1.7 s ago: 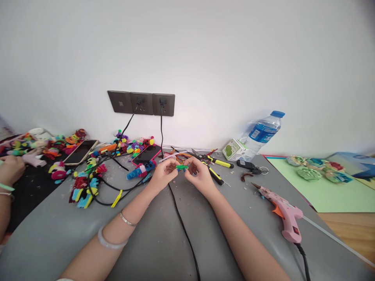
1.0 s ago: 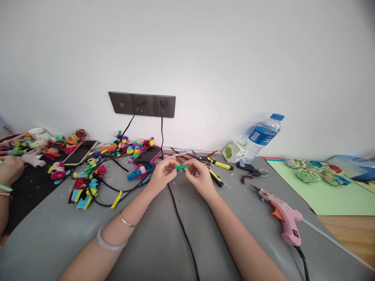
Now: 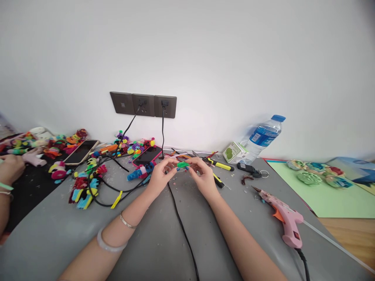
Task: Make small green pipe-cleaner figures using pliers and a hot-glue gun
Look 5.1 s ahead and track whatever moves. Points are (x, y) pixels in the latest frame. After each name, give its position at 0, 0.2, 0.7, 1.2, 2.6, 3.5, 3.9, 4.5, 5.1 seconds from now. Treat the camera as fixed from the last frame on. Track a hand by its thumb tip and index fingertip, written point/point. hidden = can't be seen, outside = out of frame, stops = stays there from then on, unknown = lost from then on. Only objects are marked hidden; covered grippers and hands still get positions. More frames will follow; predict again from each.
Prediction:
small green pipe-cleaner figure: (183, 165) (182, 165) (182, 165) (183, 166) (180, 168) (181, 167) (181, 167) (181, 167) (170, 158)
left hand: (177, 168)/(178, 164) (176, 167)/(177, 164) (177, 169)/(179, 164) (179, 171)/(179, 166) (178, 171)/(179, 169) (178, 171)/(179, 168) (177, 171)/(179, 167) (177, 171)/(179, 167) (169, 163)/(166, 159)
right hand: (188, 167)/(185, 163) (187, 167)/(185, 162) (187, 167)/(186, 164) (186, 168)/(185, 164) (186, 172)/(184, 169) (187, 172)/(185, 168) (187, 171)/(185, 168) (187, 171)/(185, 167) (183, 183)/(181, 182)

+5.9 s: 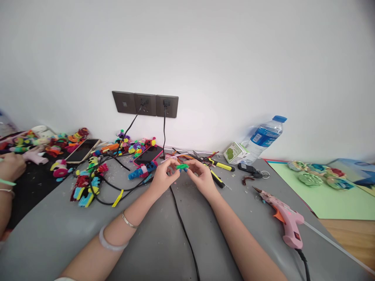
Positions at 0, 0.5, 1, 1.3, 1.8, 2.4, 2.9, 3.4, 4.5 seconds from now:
yellow and black pliers: (212, 167) (212, 167) (212, 167) (212, 167) (212, 167) (212, 167) (212, 167) (206, 163) (217, 153)
right hand: (186, 169)/(184, 165) (186, 167)/(186, 164) (185, 169)/(186, 164) (185, 169)/(187, 166) (185, 170)/(187, 166) (185, 169)/(185, 164) (185, 169)/(185, 166) (200, 164)/(201, 154) (215, 156)/(225, 148)

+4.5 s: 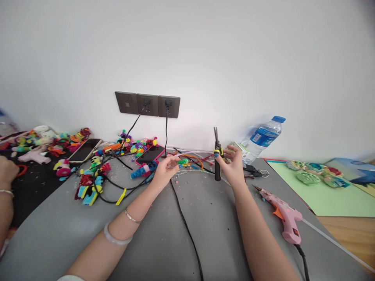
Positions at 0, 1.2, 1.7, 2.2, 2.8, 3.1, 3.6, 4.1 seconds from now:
small green pipe-cleaner figure: (183, 162) (184, 165) (180, 161) (176, 158) (176, 159) (177, 159) stops
yellow and black pliers: (218, 152) (225, 154) (207, 158) (198, 166) (199, 168) (200, 168) (201, 170) (200, 171)
left hand: (182, 166)/(180, 162) (182, 171)/(179, 165) (181, 166)/(175, 163) (178, 162)/(171, 162) (179, 164)/(172, 163) stops
right hand: (216, 155)/(226, 147) (214, 161)/(211, 155) (206, 170)/(206, 161) (202, 177)/(197, 165) (203, 176)/(197, 166) (204, 177)/(197, 167) (204, 179)/(201, 170) (203, 179)/(202, 172)

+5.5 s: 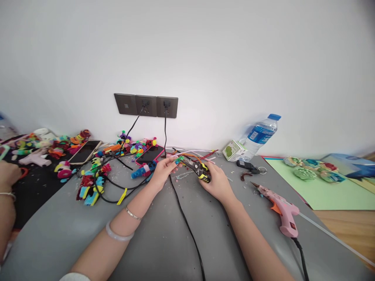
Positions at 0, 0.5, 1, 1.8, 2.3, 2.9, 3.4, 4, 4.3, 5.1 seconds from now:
yellow and black pliers: (200, 170) (200, 170) (208, 164) (203, 167) (200, 169) (200, 170) (202, 169) (199, 170) stops

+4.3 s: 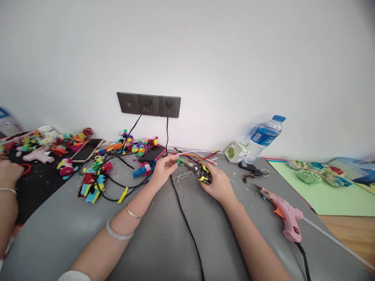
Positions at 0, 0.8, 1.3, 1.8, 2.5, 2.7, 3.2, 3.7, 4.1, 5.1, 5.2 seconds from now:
yellow and black pliers: (200, 171) (200, 171) (199, 170) (200, 169) (200, 169) (203, 169) (220, 160) (239, 162) (228, 162) (205, 170) (203, 171)
bent whitish pipe cleaner: (187, 174) (187, 174) (187, 174) (187, 174) (187, 174) (198, 179) (198, 173) stops
left hand: (181, 165)/(178, 161) (180, 164)/(177, 161) (180, 163)/(178, 160) (180, 162)/(177, 160) (180, 163)/(178, 160) (181, 163)/(179, 160) (183, 163)/(182, 160) (187, 168)/(186, 166) (184, 164)/(189, 162) (182, 162)/(187, 166) (182, 163)/(186, 171)
right hand: (203, 179)/(201, 170) (203, 179)/(202, 173) (202, 179)/(202, 172) (205, 176)/(207, 177) (203, 176)/(207, 182) (204, 175)/(210, 181) (218, 170)/(216, 159) (228, 164)/(227, 155) (219, 167)/(218, 157) (204, 176)/(204, 169) (203, 178)/(202, 170)

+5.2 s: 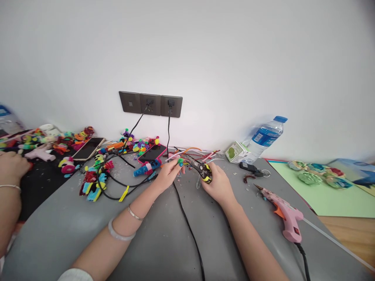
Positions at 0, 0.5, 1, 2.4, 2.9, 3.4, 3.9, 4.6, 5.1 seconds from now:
small green pipe-cleaner figure: (180, 162) (180, 161) (180, 161) (187, 168) (186, 165) (181, 160) stops
yellow and black pliers: (204, 171) (204, 170) (207, 174) (202, 192) (202, 187) (197, 176) (197, 174) (209, 169) (199, 175)
left hand: (183, 163)/(187, 170) (182, 165)/(182, 170) (179, 165)/(181, 162) (184, 172)/(182, 173) (183, 168)/(183, 166) (178, 164)/(178, 162) (178, 163)/(177, 161) (178, 163)/(180, 159) (180, 164)/(181, 159)
right hand: (204, 178)/(203, 169) (204, 177)/(204, 169) (203, 178)/(208, 178) (195, 193)/(202, 202) (200, 192)/(202, 193) (196, 183)/(197, 180) (195, 180)/(197, 178) (204, 173)/(205, 170) (197, 181)/(199, 176)

